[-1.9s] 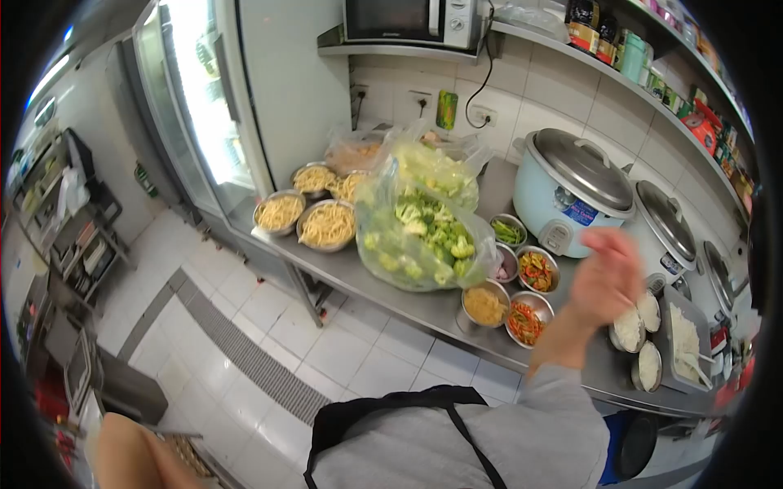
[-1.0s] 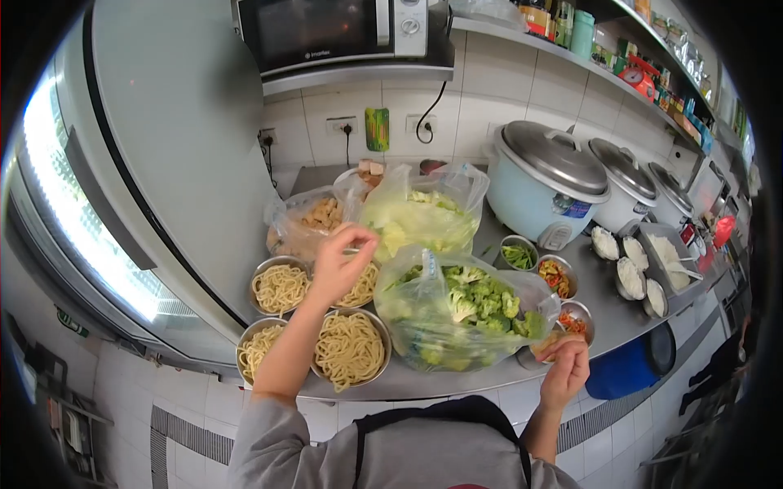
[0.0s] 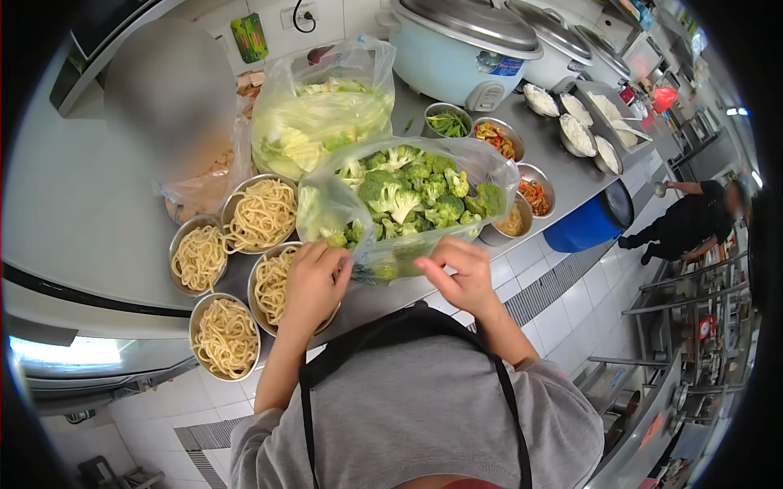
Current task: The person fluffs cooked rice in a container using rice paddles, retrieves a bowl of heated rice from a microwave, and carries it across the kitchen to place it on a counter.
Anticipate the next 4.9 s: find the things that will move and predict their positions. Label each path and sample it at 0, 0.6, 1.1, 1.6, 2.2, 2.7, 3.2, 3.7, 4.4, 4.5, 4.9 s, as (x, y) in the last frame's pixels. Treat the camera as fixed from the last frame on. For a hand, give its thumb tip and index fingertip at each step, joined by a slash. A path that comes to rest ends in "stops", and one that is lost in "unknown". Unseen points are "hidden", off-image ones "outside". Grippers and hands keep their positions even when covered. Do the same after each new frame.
left hand: (348, 266)/(344, 259) (338, 272)/(329, 268) (331, 261)/(316, 259) (417, 256)/(423, 234) (309, 363)/(309, 359) (314, 383)/(314, 382) (319, 376)/(324, 364) (333, 375)/(337, 365) (307, 293)/(303, 276) (317, 277)/(315, 258) (265, 17)/outside
right hand: (420, 263)/(433, 267) (487, 132)/(483, 136) (495, 144)/(499, 154) (467, 162)/(464, 154) (450, 311)/(442, 307) (459, 347)/(442, 337) (437, 338)/(427, 326) (428, 331)/(421, 328) (369, 314)/(362, 303) (385, 300)/(379, 290) (421, 286)/(431, 297)

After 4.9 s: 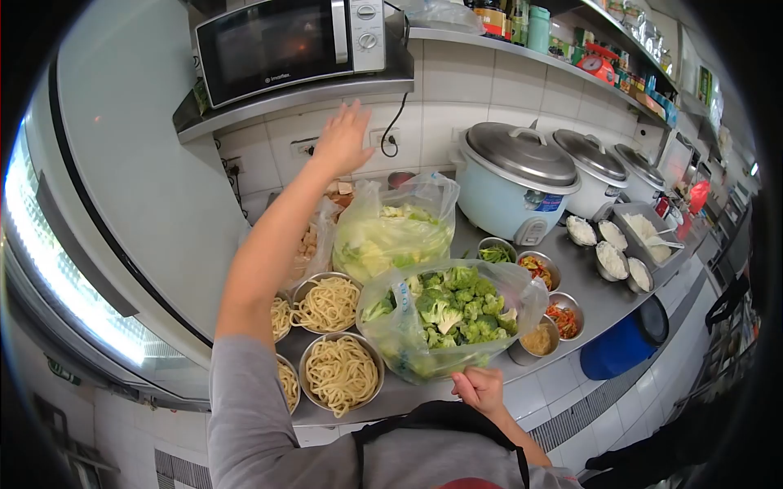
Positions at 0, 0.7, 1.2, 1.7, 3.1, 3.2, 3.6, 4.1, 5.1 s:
left hand: (368, 148)/(367, 109) (369, 136)/(366, 88) (366, 134)/(366, 90) (366, 128)/(365, 88) (373, 120)/(357, 99) (374, 120)/(358, 99) (375, 112)/(360, 89) (376, 97)/(360, 77) (379, 107)/(364, 84)
right hand: (450, 376)/(457, 387) (479, 353)/(480, 364) (468, 351)/(469, 348) (478, 344)/(484, 348) (476, 344)/(479, 341) (475, 343)/(479, 341) (480, 340)/(482, 338) (475, 339)/(478, 338) (466, 339)/(470, 337)

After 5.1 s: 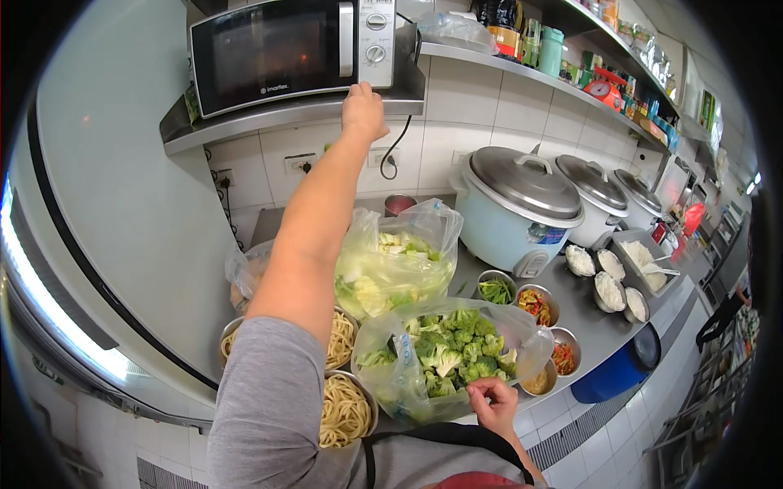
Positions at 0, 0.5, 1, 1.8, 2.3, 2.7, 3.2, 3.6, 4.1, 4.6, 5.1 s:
left hand: (384, 129)/(369, 102) (374, 125)/(368, 100) (370, 118)/(368, 100) stops
right hand: (469, 390)/(472, 388) (470, 391)/(473, 390) (486, 389)/(482, 396) (477, 388)/(476, 396) (476, 389)/(476, 397) (477, 390)/(477, 397) (477, 391)/(477, 399) (474, 395)/(479, 396) (482, 393)/(485, 400) (483, 383)/(494, 381) (501, 372)/(511, 369)

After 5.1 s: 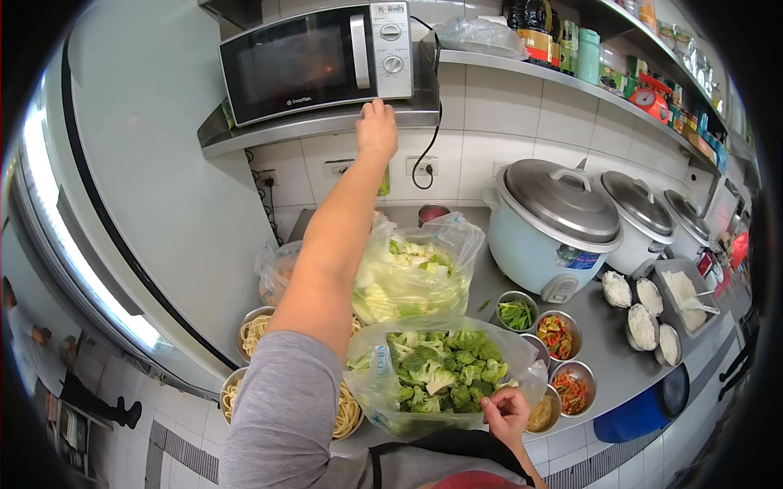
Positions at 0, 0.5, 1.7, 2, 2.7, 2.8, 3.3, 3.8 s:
left hand: (387, 131)/(382, 112) (387, 123)/(386, 110) (566, 296)/(561, 293) (556, 301)/(554, 298) (583, 311)/(574, 306) (619, 312)/(611, 308) (697, 297)/(698, 295) (701, 298)/(700, 293)
right hand: (482, 402)/(494, 401) (524, 408)/(527, 409) (650, 469)/(651, 465) (665, 452)/(666, 449) (694, 380)/(693, 378) (695, 373)/(694, 372) (715, 325)/(719, 313) (723, 310)/(723, 304)

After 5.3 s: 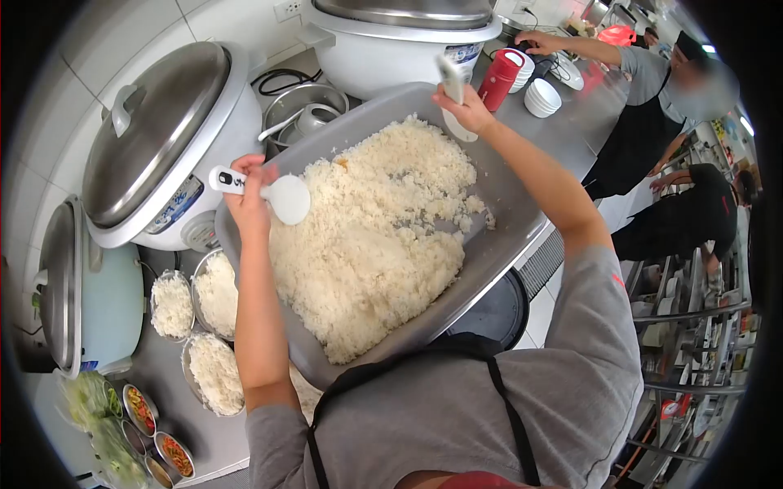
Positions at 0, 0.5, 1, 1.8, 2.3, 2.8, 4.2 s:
gray plastic tub of cooked rice: (379, 226) (377, 226) (367, 234) (373, 230) (371, 243) (363, 244) (367, 239)
white plastic rice paddle: (267, 191) (264, 195) (260, 202) (257, 201) (257, 202) (238, 213) (241, 207)
white plastic rice paddle: (455, 100) (356, 176) (414, 105) (339, 210) (394, 207) (383, 126) (353, 179)
left hand: (258, 166)/(261, 158) (258, 162)/(260, 165) (249, 169)/(252, 171) (246, 164)/(251, 170) (250, 163)/(253, 169) (210, 190)/(219, 193) (222, 181)/(226, 187)
right hand: (434, 94)/(437, 99) (349, 196)/(356, 196) (393, 106)/(397, 109) (314, 259)/(314, 256) (372, 235)/(376, 224) (356, 123)/(356, 139) (318, 194)/(319, 195)

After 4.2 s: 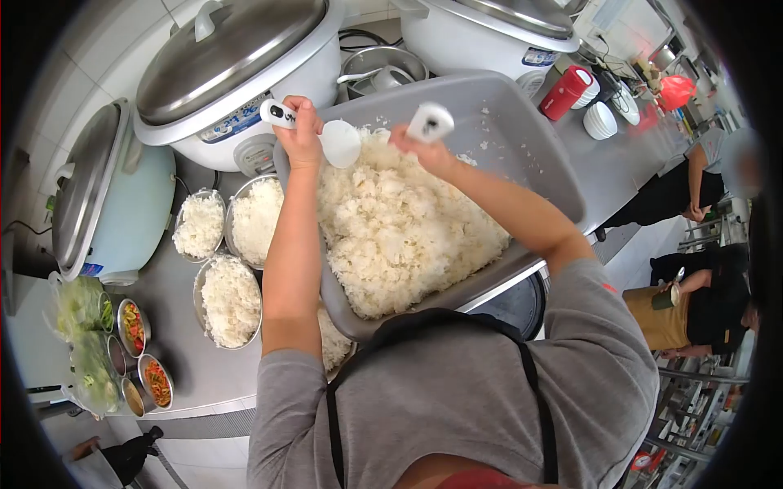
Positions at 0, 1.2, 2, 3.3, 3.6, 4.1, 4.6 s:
gray plastic tub of cooked rice: (428, 196) (469, 197) (451, 215) (453, 215) (453, 218) (468, 239) (455, 288)
white plastic rice paddle: (316, 131) (327, 130) (331, 142) (338, 139) (356, 139) (355, 142) (341, 150)
white plastic rice paddle: (422, 141) (368, 137) (448, 119) (512, 182) (441, 152) (427, 151) (465, 230)
left hand: (306, 99)/(307, 107) (303, 103)/(303, 108) (307, 103)/(309, 111) (314, 102)/(316, 109) (339, 94)/(342, 115) (361, 110)/(351, 132) (343, 143)/(336, 121)
right hand: (394, 139)/(393, 142) (353, 145)/(356, 154) (424, 86)/(424, 98) (496, 170)/(494, 180) (419, 173)/(427, 173) (406, 179)/(439, 165) (376, 333)/(384, 332)

